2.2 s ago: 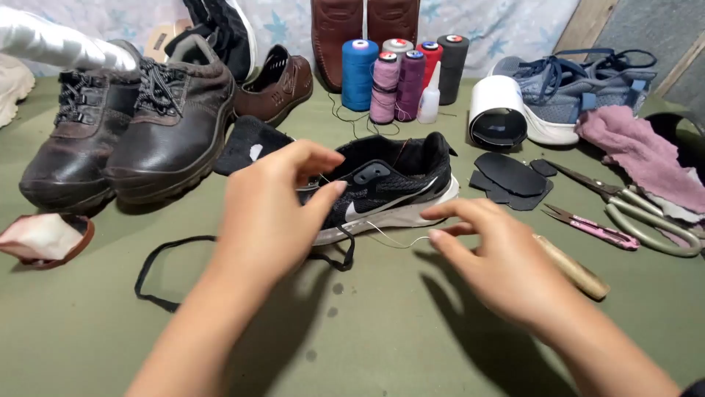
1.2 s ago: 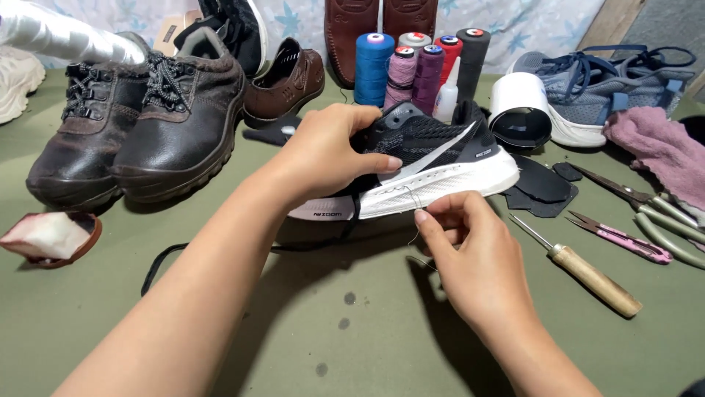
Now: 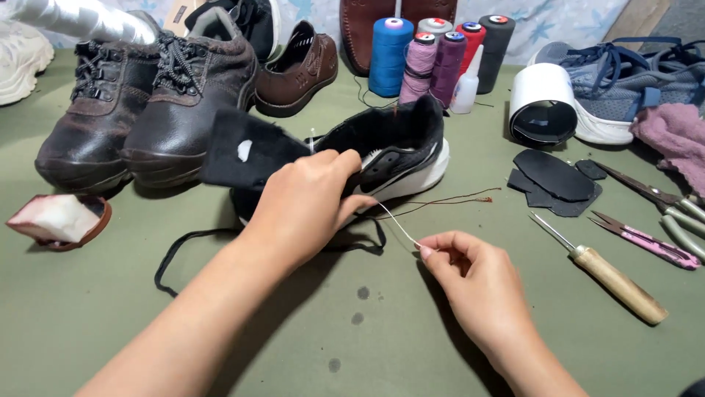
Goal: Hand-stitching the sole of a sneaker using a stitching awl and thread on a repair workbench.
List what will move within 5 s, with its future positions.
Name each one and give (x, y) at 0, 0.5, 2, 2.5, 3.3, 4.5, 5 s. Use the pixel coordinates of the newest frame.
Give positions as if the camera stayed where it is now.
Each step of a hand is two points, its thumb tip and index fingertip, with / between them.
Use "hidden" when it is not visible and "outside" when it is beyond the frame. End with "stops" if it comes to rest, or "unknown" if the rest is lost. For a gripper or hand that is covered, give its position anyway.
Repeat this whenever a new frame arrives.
black sneaker with white sole: (347, 176) (346, 184) (351, 183) (352, 183) (350, 180) (401, 168) (426, 178)
white stitching thread: (408, 235) (414, 239) (388, 220) (392, 212) (390, 208) (378, 258) (410, 275)
left hand: (372, 200)/(343, 183) (344, 160)/(356, 173) (357, 201)/(356, 190) (352, 185)/(348, 180) (370, 132)/(382, 132) (405, 151)/(395, 143) (435, 160)/(436, 157)
right hand: (427, 251)/(417, 258) (427, 251)/(425, 262) (386, 222)/(383, 219) (395, 214)/(391, 217) (388, 208)/(390, 211) (372, 336)/(360, 299) (587, 283)/(594, 247)

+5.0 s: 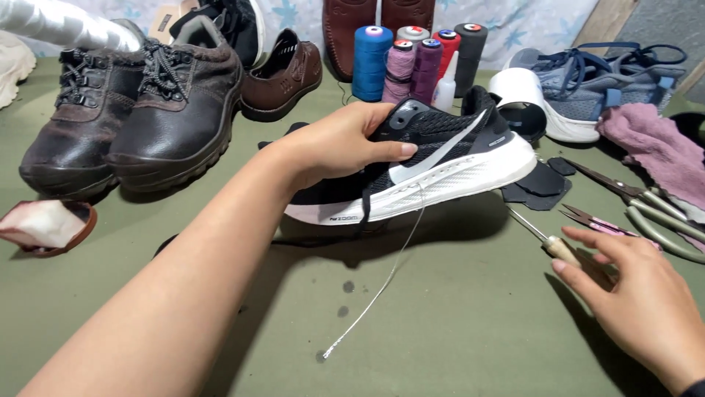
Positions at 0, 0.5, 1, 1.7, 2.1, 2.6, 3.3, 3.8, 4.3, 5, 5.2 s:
black sneaker with white sole: (405, 168) (413, 164) (407, 153) stops
wooden-handled stitching awl: (573, 261) (583, 228) (550, 211) (523, 203) (520, 200) (515, 188) (496, 152) (474, 158) stops
left hand: (414, 151)/(415, 149) (419, 147)/(415, 146) (430, 131)/(398, 127) (438, 146)/(398, 131) (438, 145)/(399, 130) (437, 146)/(399, 131) (437, 146)/(397, 135) (439, 153)/(397, 137) stops
right hand: (557, 266)/(563, 233) (567, 226)/(568, 199) (534, 211)/(532, 185) (508, 204)/(505, 179) (507, 206)/(505, 176) (505, 191)/(498, 169) (469, 154)/(488, 164) (462, 161)/(485, 171) stops

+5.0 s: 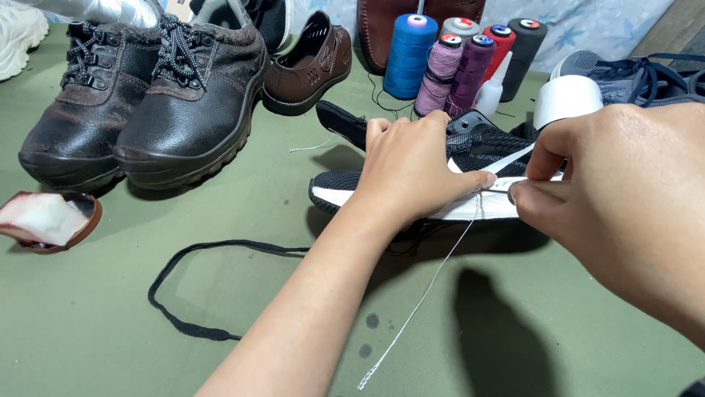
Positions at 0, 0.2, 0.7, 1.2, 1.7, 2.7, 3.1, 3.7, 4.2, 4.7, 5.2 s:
black sneaker with white sole: (449, 171) (449, 170) (452, 171) (457, 199) (428, 207) (453, 169) (462, 168) (439, 169) (440, 174) (450, 194) (449, 201)
wooden-handled stitching awl: (540, 191) (537, 190) (552, 206) (528, 307) (482, 316) (505, 288) (514, 290) (501, 283) (498, 282) (495, 272) (501, 263)
left hand: (494, 181)/(441, 150) (495, 179)/(442, 150) (494, 181)/(442, 150) (497, 215)/(461, 166) (420, 249)/(434, 244) (411, 213)/(419, 225) (396, 228)/(419, 228) (394, 226)/(420, 229) (425, 212)/(420, 242) (395, 239)/(407, 266) (405, 237)/(421, 254)
right hand: (522, 189)/(547, 200) (521, 191)/(548, 202) (528, 202)/(553, 206) (515, 274)/(545, 247) (463, 308)/(534, 217) (486, 282)/(487, 228) (495, 288)/(505, 228) (475, 277)/(495, 222) (473, 281)/(471, 255) (492, 283)/(479, 282) (503, 277)/(504, 291)

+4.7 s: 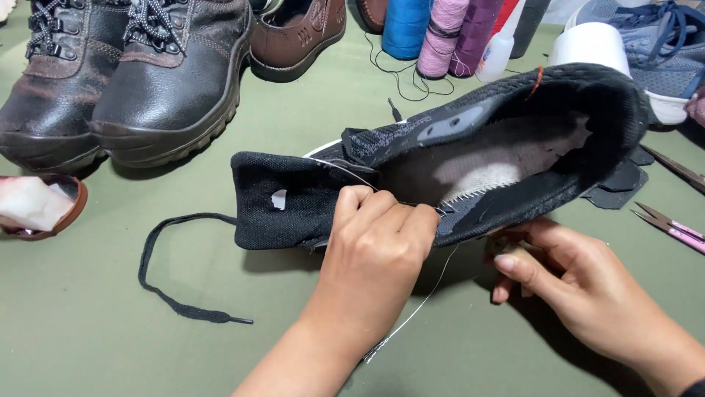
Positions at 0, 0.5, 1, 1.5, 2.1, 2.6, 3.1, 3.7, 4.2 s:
black sneaker with white sole: (457, 165) (456, 173) (456, 173) (438, 180) (431, 179) (433, 180) (432, 182) (430, 177) (425, 178)
wooden-handled stitching awl: (504, 247) (511, 237) (521, 245) (505, 258) (486, 260) (483, 268) (494, 272) stops
white stitching thread: (425, 300) (425, 300) (436, 287) (433, 299) (433, 299) (433, 299) (435, 292) (429, 303) (423, 302)
left hand: (397, 217)/(411, 246) (407, 215)/(426, 233) (417, 240)/(458, 217) (438, 211)/(440, 192) (444, 225)/(413, 205) (419, 212)/(420, 235) (423, 209)/(419, 224) (431, 179)/(436, 182) (410, 174)/(430, 181)
right hand: (501, 259)/(487, 258) (512, 252)/(514, 266) (505, 256)/(530, 283) (488, 258)/(464, 224) (480, 257)/(453, 234) (479, 267)/(504, 235) (473, 274)/(505, 210) stops

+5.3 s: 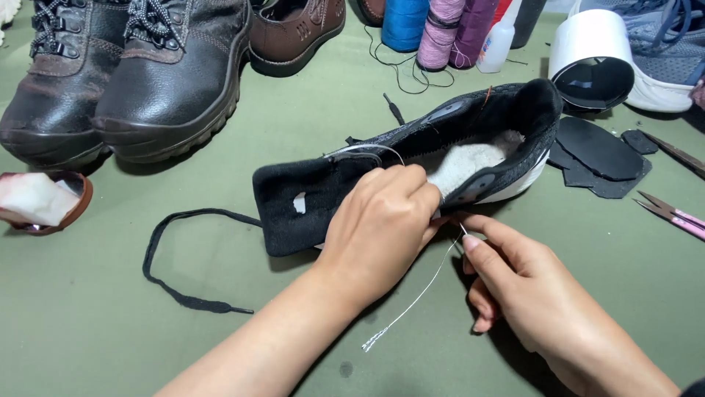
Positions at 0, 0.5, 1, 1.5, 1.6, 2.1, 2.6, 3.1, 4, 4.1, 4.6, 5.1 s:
black sneaker with white sole: (424, 171) (418, 165) (418, 160) (423, 158) (423, 156) (445, 128) (426, 165) (430, 165) (412, 165) (411, 165) (419, 174) (453, 176)
wooden-handled stitching awl: (474, 243) (470, 258) (484, 263) (489, 264) (495, 267) (640, 259) (576, 153) (562, 129) (527, 172) (523, 161) (537, 112) (597, 155)
white stitching thread: (423, 292) (428, 297) (429, 299) (438, 300) (436, 301) (461, 255) (449, 247) (451, 235) (429, 244) (429, 244) (440, 240) (444, 249)
left hand: (429, 222)/(417, 213) (413, 199)/(411, 226) (439, 200)/(430, 192) (444, 193)/(398, 192) (444, 193)/(407, 192) (458, 137)/(423, 142) (459, 138)/(445, 142) (467, 139)/(452, 139) (438, 118)/(428, 118) (435, 120)/(428, 118) (454, 132)/(444, 132) (498, 161)/(480, 153)
right hand: (467, 241)/(445, 220) (466, 266)/(459, 226) (461, 257)/(457, 271) (475, 256)/(455, 271) (474, 262)/(459, 279) (612, 261)/(585, 228) (502, 156)/(508, 138) (497, 128)/(505, 133) (521, 169)/(507, 173) (517, 159)/(503, 164) (475, 124)/(493, 144) (529, 145)/(537, 164)

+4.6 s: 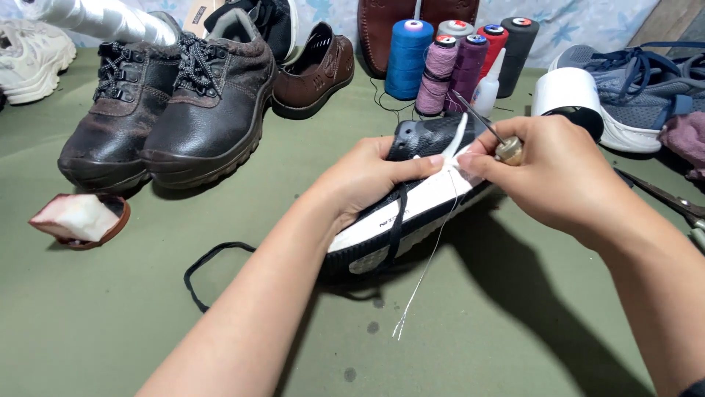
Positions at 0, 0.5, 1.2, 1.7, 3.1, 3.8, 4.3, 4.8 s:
black sneaker with white sole: (413, 198) (441, 200) (455, 203) (455, 200) (457, 197) (455, 196) (456, 196) (433, 189)
wooden-handled stitching awl: (507, 149) (557, 184) (556, 217) (545, 213) (518, 220) (506, 296) (571, 290) hidden
white stitching thread: (432, 256) (435, 263) (437, 261) (436, 262) (447, 264) (445, 264) (495, 222) (582, 252)
left hand: (441, 164)/(433, 165) (476, 187)/(464, 182) (469, 184)/(467, 178) (468, 182)/(470, 177) (467, 180)/(470, 173) (468, 180)/(468, 174) (468, 180)/(470, 174) (443, 168)/(436, 163)
right hand: (458, 158)/(474, 175) (502, 176)/(510, 191) (553, 219)/(551, 223) (536, 216)/(540, 218) (513, 220)/(504, 227) (489, 232)/(488, 237) (556, 217)/(559, 221) (620, 268)/(617, 267)

